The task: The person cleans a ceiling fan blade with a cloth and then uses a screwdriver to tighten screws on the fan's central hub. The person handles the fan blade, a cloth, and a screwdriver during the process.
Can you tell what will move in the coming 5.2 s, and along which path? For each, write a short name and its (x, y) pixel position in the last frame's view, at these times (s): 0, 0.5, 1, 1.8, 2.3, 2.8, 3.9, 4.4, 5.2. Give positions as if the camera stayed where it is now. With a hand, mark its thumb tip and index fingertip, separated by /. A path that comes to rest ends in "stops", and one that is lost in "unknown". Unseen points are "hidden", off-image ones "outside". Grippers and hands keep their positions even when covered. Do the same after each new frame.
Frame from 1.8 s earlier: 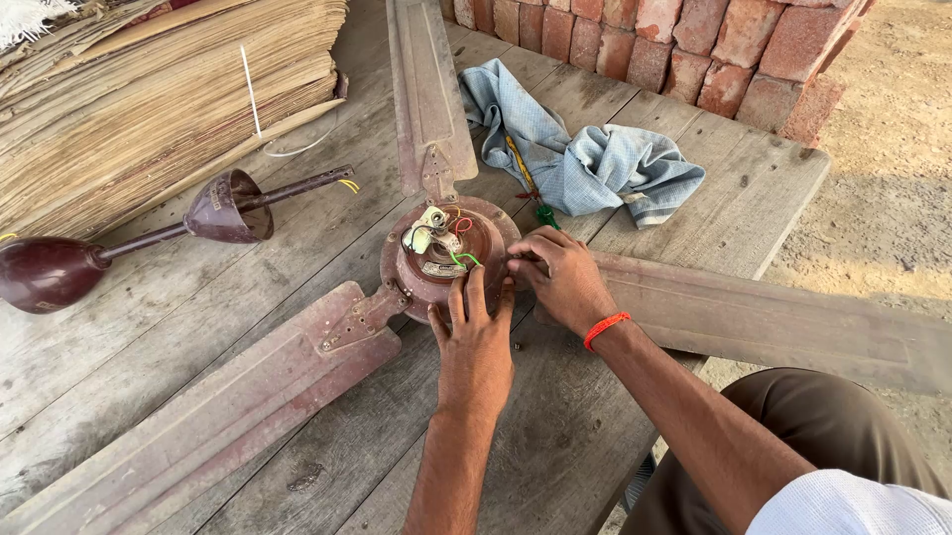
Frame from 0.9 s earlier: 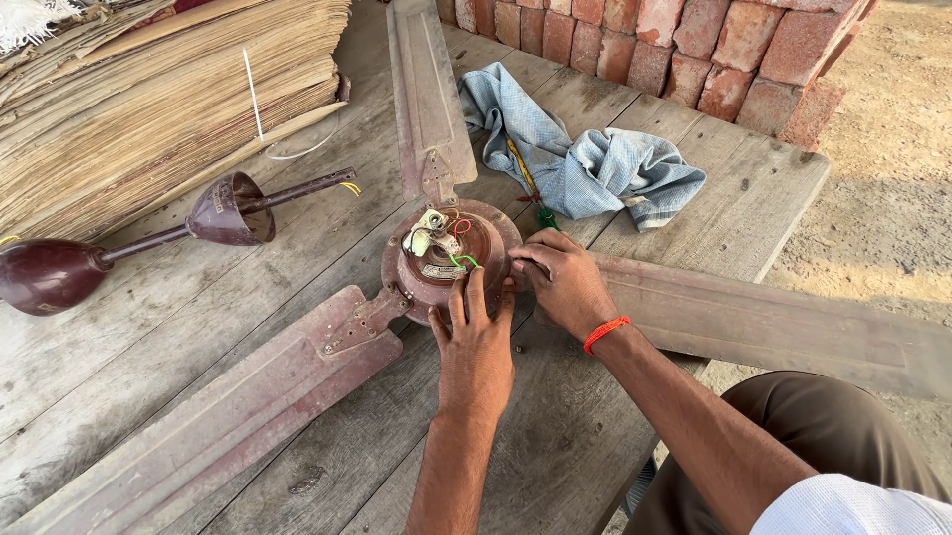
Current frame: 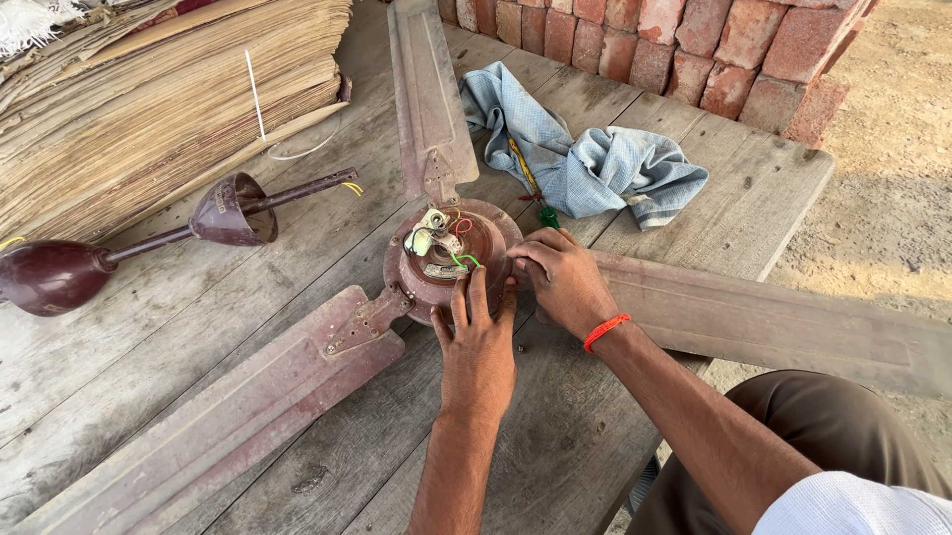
loose maroon fan blade: (759, 322) (759, 322) (759, 322) (759, 322) (759, 322) (759, 322) (759, 322) (759, 322) (736, 332)
left hand: (500, 340)/(508, 288) (495, 341)/(507, 283) (493, 332)/(514, 275) (510, 362)/(514, 277) (496, 348)/(512, 279) (497, 347)/(513, 280) (507, 359)/(514, 280) (502, 348)/(514, 282) (482, 345)/(509, 280)
right hand: (521, 264)/(512, 257) (523, 256)/(511, 243) (524, 339)/(512, 321) (520, 389)/(515, 381) (517, 409)/(523, 408) (511, 407)/(511, 404) (512, 392)/(515, 394) (544, 391)/(528, 396) (545, 307)/(545, 278)

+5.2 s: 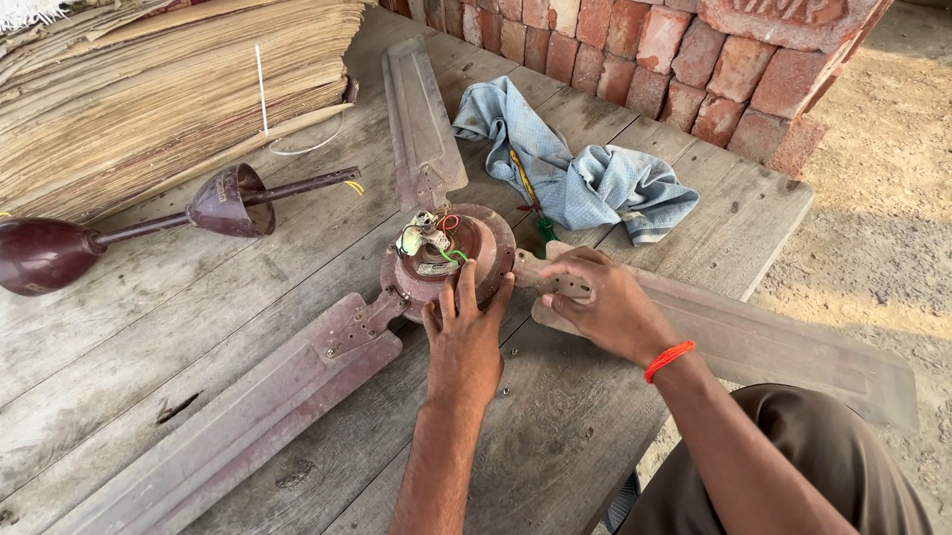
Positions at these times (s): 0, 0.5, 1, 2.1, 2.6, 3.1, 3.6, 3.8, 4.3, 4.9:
loose maroon fan blade: (723, 336) (725, 337) (731, 337) (726, 337) (729, 338) (733, 338) (735, 336) (742, 344) stops
left hand: (477, 339)/(508, 277) (483, 341)/(510, 280) (483, 341)/(485, 271) (486, 331)/(485, 280) stops
right hand: (542, 304)/(543, 277) (525, 311)/(537, 265) (529, 307)/(531, 268) (531, 327)/(526, 289) (530, 327)/(525, 291) (532, 328)/(521, 296) (522, 301)/(522, 288) (527, 284)/(529, 259) (504, 325)/(497, 278) (508, 327)/(496, 277)

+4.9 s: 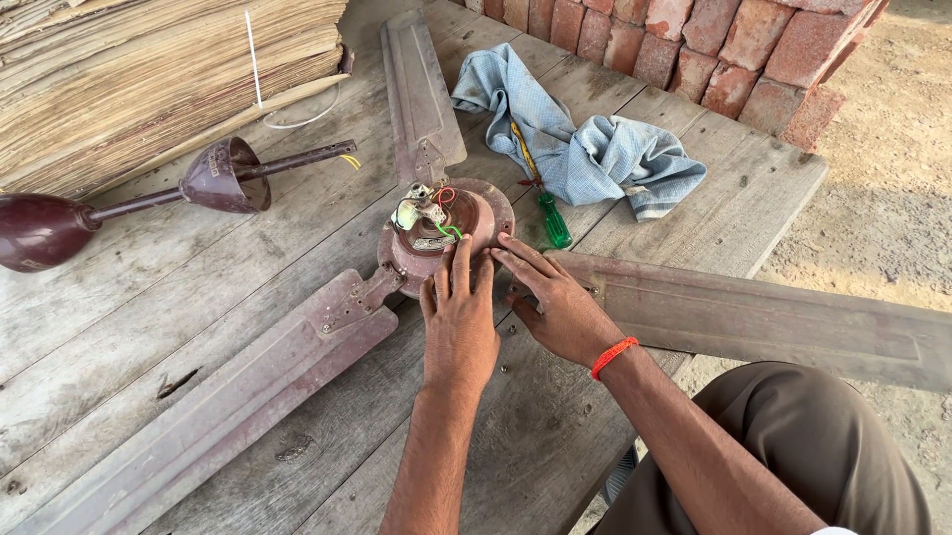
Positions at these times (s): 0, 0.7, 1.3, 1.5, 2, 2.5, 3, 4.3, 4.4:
light blue cloth: (579, 146) (579, 146) (579, 146) (579, 146) (579, 146) (579, 146) (579, 146) (574, 191) (572, 191)
left hand: (484, 316)/(485, 255) (484, 317)/(485, 258) (483, 321)/(485, 257) (484, 321)/(482, 257) (478, 324)/(480, 257) (482, 315)/(482, 288) (475, 309)/(474, 285) (474, 314)/(478, 264) (472, 318)/(477, 269)
right hand: (506, 305)/(494, 255) (517, 304)/(494, 255) (514, 305)/(494, 256) (516, 296)/(495, 258) (520, 302)/(505, 287) (513, 342)/(505, 314) (524, 315)/(508, 304) (509, 238)/(512, 220) (509, 253)/(510, 234)

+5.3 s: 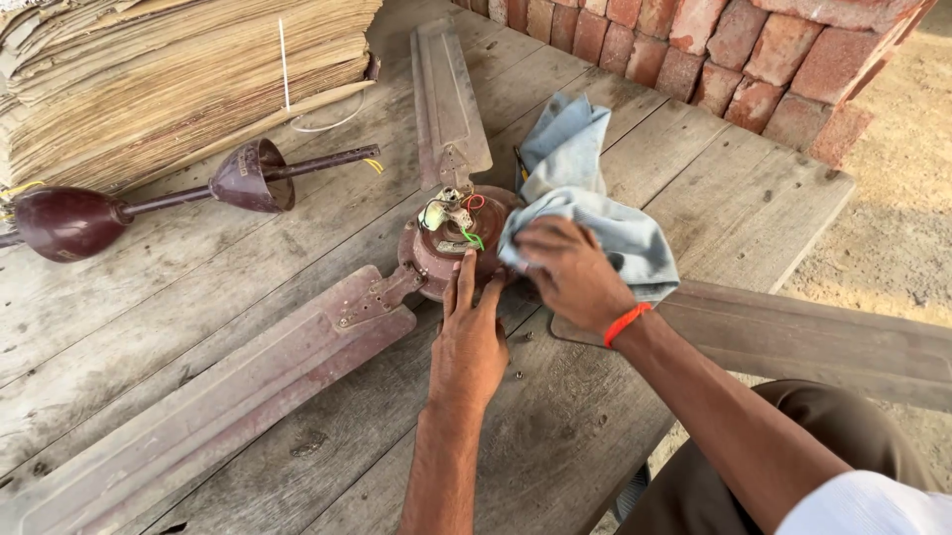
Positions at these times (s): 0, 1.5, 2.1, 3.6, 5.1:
light blue cloth: (589, 205) (591, 207) (603, 185) (487, 192) (463, 221)
maroon ceiling fan with two blades: (464, 242) (466, 239) (465, 237) (443, 254) (443, 254)
left hand: (492, 330)/(500, 278) (486, 312)/(466, 248) (487, 310)/(465, 246) (427, 341)/(347, 263) (424, 346)/(350, 287)
right hand: (534, 268)/(521, 251) (525, 257)/(518, 244) (622, 217)/(672, 162) (509, 199)/(491, 141) (401, 300)/(385, 269)

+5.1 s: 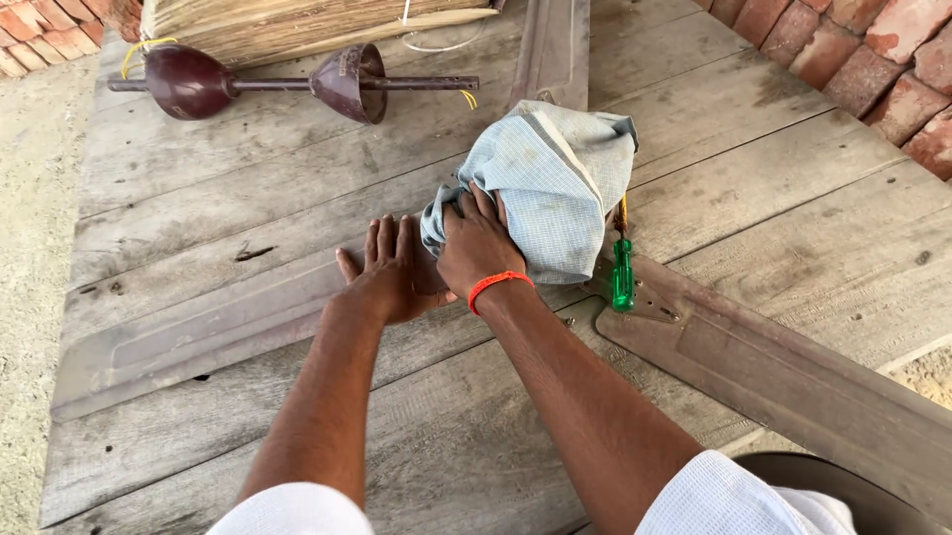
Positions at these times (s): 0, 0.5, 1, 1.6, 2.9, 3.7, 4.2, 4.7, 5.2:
light blue cloth: (543, 186) (528, 186) (452, 205) (284, 278) (348, 277) (332, 270) (284, 284) (338, 274) (371, 245)
left hand: (461, 298)/(412, 217) (368, 342)/(356, 232) (115, 406)/(83, 310) (150, 387)/(113, 295) (131, 391)/(111, 299) (125, 403)/(114, 343) (138, 411)/(140, 352) (125, 410)/(113, 355) (102, 390)/(97, 307)
right hand: (455, 246)/(451, 210) (449, 244)/(442, 197) (367, 243)/(381, 208) (155, 336)/(195, 294) (232, 291)/(273, 246) (225, 302)/(261, 269) (172, 345)/(192, 307) (216, 313)/(266, 294) (270, 281)/(308, 238)

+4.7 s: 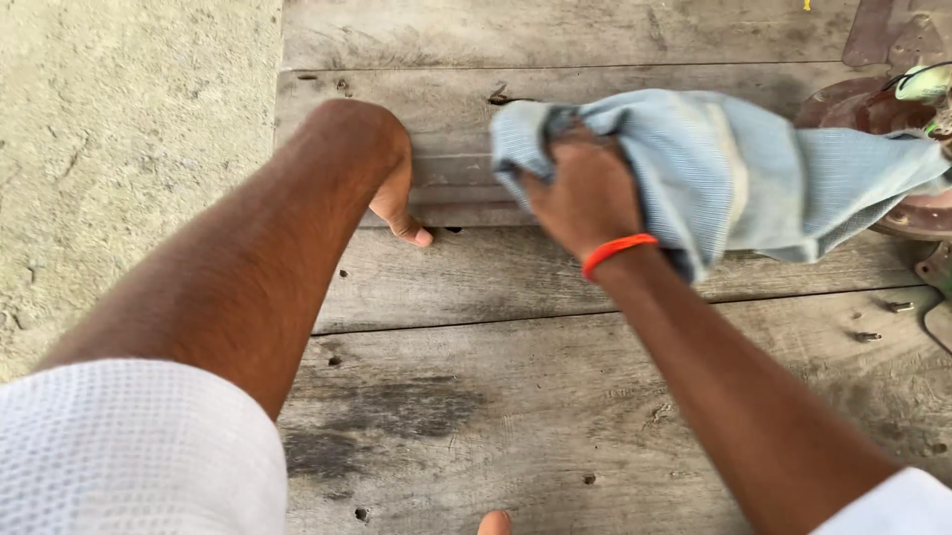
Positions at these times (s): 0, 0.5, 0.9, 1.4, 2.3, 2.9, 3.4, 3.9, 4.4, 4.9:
light blue cloth: (707, 171) (762, 149) (747, 171) (558, 152) (470, 157) (481, 172) (473, 147) (626, 140) (647, 159) (570, 149)
maroon ceiling fan with two blades: (910, 141) (910, 141) (910, 141) (910, 141) (876, 151) (885, 150) (894, 146) (898, 153) (923, 148) (917, 153)
left hand: (420, 254)/(367, 185) (373, 223)/(348, 119) (348, 222)/(320, 117) (288, 224)/(319, 131) (311, 106)/(306, 121) (330, 80)/(294, 104) (333, 85)/(293, 100) (335, 224)/(330, 145) (321, 227)/(316, 155) (311, 225)/(321, 169)
right hand: (508, 172)/(553, 168) (605, 154)/(633, 118) (567, 156)/(594, 134) (392, 208)/(408, 163) (303, 228)/(320, 166) (285, 187)/(332, 160) (298, 209)/(332, 171) (488, 170)/(536, 165) (499, 152)/(544, 132) (444, 245)/(456, 212)

